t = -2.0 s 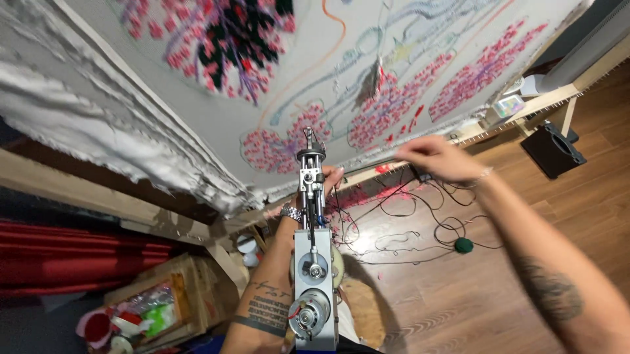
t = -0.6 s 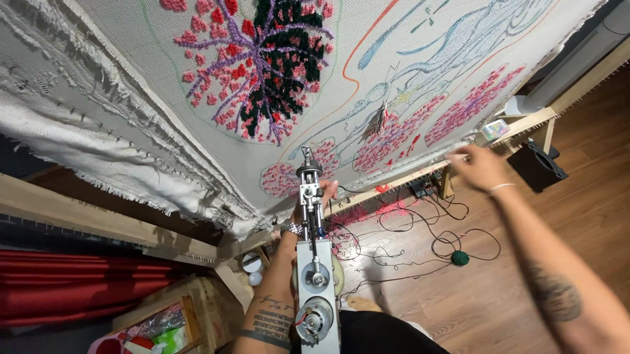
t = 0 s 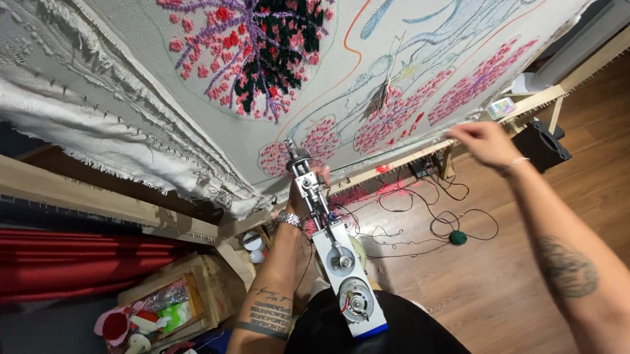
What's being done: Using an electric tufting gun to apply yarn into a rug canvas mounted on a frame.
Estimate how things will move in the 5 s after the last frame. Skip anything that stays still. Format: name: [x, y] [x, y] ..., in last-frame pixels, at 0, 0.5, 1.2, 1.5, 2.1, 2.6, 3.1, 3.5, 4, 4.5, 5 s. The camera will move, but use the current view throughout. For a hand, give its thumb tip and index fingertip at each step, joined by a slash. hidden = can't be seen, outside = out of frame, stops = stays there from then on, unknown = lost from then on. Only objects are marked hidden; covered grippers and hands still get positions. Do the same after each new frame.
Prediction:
electric tufting gun: [333, 241] [334, 243] [340, 246] [337, 244] [338, 243] [340, 245] [338, 244] [345, 243] [348, 246] [348, 202] [366, 169]
dark green yarn strand: [428, 145] [411, 165] [341, 184] [367, 172] [439, 146] [372, 168] [356, 177] [356, 182] [360, 186] hidden hidden
left hand: [313, 169]/[317, 178] [334, 170]/[333, 182] [338, 169]/[337, 181] [337, 171]/[337, 182] [342, 170]/[347, 158] [342, 167]/[349, 157] [343, 172]/[346, 176] [351, 173]/[357, 170] [352, 172]/[357, 173] [317, 165]/[315, 164] [313, 166]/[313, 170]
right hand: [450, 134]/[446, 136] [427, 162]/[424, 151] [347, 185]/[340, 178] [380, 168]/[376, 172] [460, 141]/[455, 144] [383, 163]/[381, 170] [368, 177]/[364, 180] [367, 179]/[363, 189] [367, 188]/[365, 198] [404, 210]/[384, 216] [407, 200]/[401, 197]

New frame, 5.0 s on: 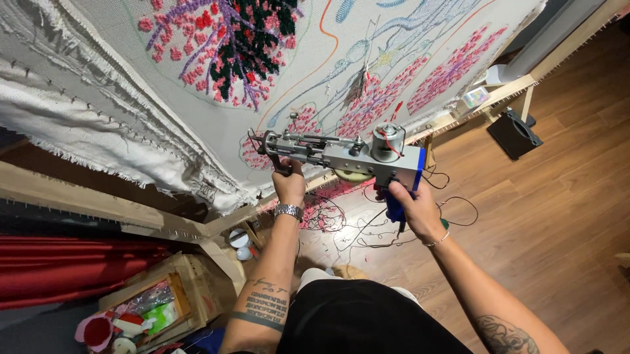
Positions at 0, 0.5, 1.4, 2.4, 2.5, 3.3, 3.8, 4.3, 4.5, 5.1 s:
electric tufting gun: [349, 159] [350, 170] [351, 189] [322, 203] [317, 202] [341, 232] [349, 234] stops
dark green yarn strand: hidden hidden [315, 152] [398, 177] [396, 182] [354, 182] [349, 188] [344, 188] [344, 188] [345, 173]
left hand: [297, 160]/[297, 164] [295, 163]/[294, 161] [306, 156]/[305, 154] [291, 155]/[295, 156] [290, 154]/[296, 157] [312, 173]/[316, 167] [311, 167]/[330, 166] [309, 166]/[330, 166] [319, 171]/[333, 171] [332, 172]/[336, 169]
right hand: [390, 188]/[385, 186] [375, 216]/[377, 207] [378, 231]/[373, 217] [412, 190]/[402, 185] [411, 184]/[400, 175] [355, 182]/[354, 176] [355, 198]/[356, 193] [349, 200]/[350, 195] [349, 200]/[350, 195] [343, 180]/[348, 167]

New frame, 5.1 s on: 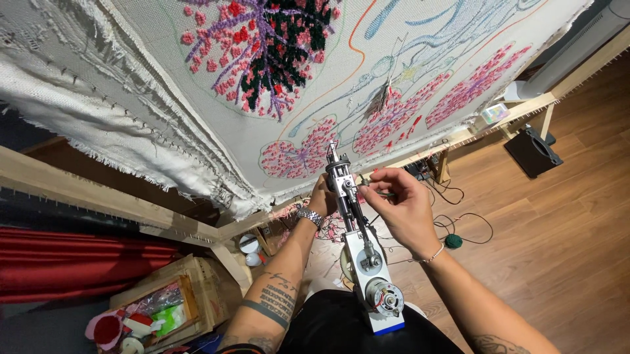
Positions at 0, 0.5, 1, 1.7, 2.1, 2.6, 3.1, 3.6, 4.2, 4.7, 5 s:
electric tufting gun: [362, 244] [363, 246] [357, 249] [349, 246] [356, 252] [356, 249] [354, 247] [351, 244] stops
dark green yarn strand: [364, 183] [357, 181] [364, 163] [357, 178] [362, 181] [361, 183] [358, 183] [353, 180] [349, 179] [346, 167] [346, 162]
left hand: [348, 180]/[352, 177] [342, 173]/[348, 176] [343, 165]/[360, 170] [347, 169]/[363, 169] [344, 168]/[367, 172] [345, 165]/[368, 170] [342, 164]/[365, 169] [342, 164]/[364, 170] [325, 162]/[357, 167] [344, 169]/[350, 167] [332, 163]/[347, 167]
right hand: [365, 192]/[370, 179] [363, 185]/[353, 178] [377, 155]/[364, 145] [401, 45]/[403, 40] [341, 141]/[336, 133] [346, 142]/[330, 136] [346, 141]/[336, 137] [361, 141]/[352, 136] [352, 134]/[350, 120] [353, 156]/[350, 150] [355, 155]/[354, 151]

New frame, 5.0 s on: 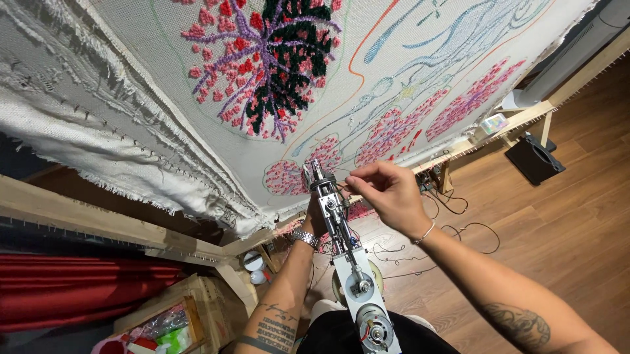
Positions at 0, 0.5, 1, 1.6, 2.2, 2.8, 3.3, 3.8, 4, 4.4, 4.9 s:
dark green yarn strand: [345, 185] [340, 179] [337, 179] [329, 182] [335, 171] [380, 184] [367, 192] [372, 185] [363, 189] [366, 188] [341, 205]
left hand: [331, 184]/[346, 187] [331, 185]/[341, 192] [331, 187]/[340, 195] [341, 193]/[347, 186] [336, 185]/[353, 193] [337, 184]/[361, 189] [350, 190]/[361, 184] [355, 193]/[362, 188] [346, 182]/[360, 179] [336, 182]/[352, 192] [325, 191]/[337, 198]
right hand: [354, 182]/[352, 178] [341, 179]/[340, 170] [340, 183]/[338, 171] [329, 186]/[324, 174] [339, 169]/[329, 168] [401, 177]/[402, 179] [377, 196]/[370, 197] [380, 187]/[376, 190] [375, 195]/[370, 194] [376, 189]/[372, 189] [435, 107]/[433, 103]

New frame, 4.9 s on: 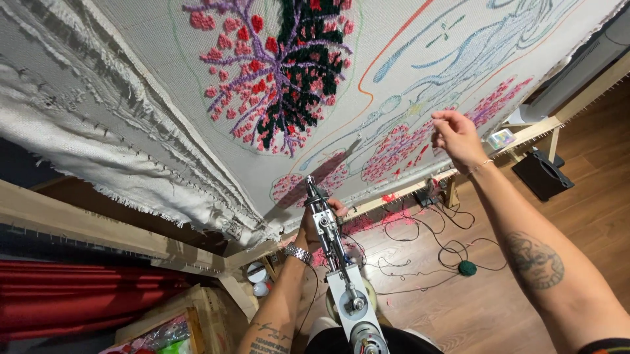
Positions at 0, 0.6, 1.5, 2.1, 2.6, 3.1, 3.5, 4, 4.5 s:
electric tufting gun: [345, 280] [340, 283] [360, 243] [366, 227] [365, 222] [362, 218] [365, 214] [369, 186] [385, 188]
dark green yarn strand: [341, 214] [328, 220] [345, 204] [405, 195] [437, 194] [449, 197] [457, 230] [304, 244] [304, 244]
left hand: [325, 200]/[337, 208] [316, 205]/[319, 216] [325, 196]/[330, 196] [309, 195]/[309, 200] [315, 193]/[320, 195] [318, 194]/[319, 196] [319, 191]/[320, 195] [318, 182]/[315, 185] [335, 190]/[331, 195]
right hand: [435, 121]/[433, 117] [399, 108]/[405, 103] [378, 202]/[374, 206] [476, 203]/[472, 204] [525, 206]/[522, 207] [549, 204]/[544, 205] [497, 219]/[493, 204] [402, 240]/[394, 226] [425, 231]/[426, 229]

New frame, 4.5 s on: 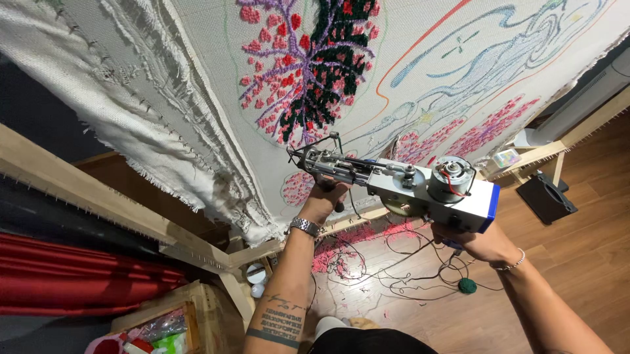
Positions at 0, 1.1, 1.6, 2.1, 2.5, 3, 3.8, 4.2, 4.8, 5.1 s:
electric tufting gun: [399, 185] [391, 168] [407, 159] [406, 180] [388, 180] [382, 179] [353, 179] [356, 180] [381, 187] [385, 188]
left hand: [350, 185]/[345, 189] [350, 164]/[349, 170] [363, 156]/[358, 159] [365, 167]/[358, 168] [351, 171]/[342, 174] [348, 171]/[339, 174] [314, 158]/[320, 158] [308, 158]/[315, 157] [344, 173]/[340, 177] [351, 175]/[346, 183]
right hand: [436, 227]/[437, 226] [431, 216]/[430, 209] [431, 213]/[429, 202] [421, 233]/[422, 226] [401, 232]/[403, 225] [396, 228]/[399, 220] [361, 227]/[366, 209] [364, 224]/[370, 203] [400, 238]/[402, 226] [407, 243]/[409, 233]

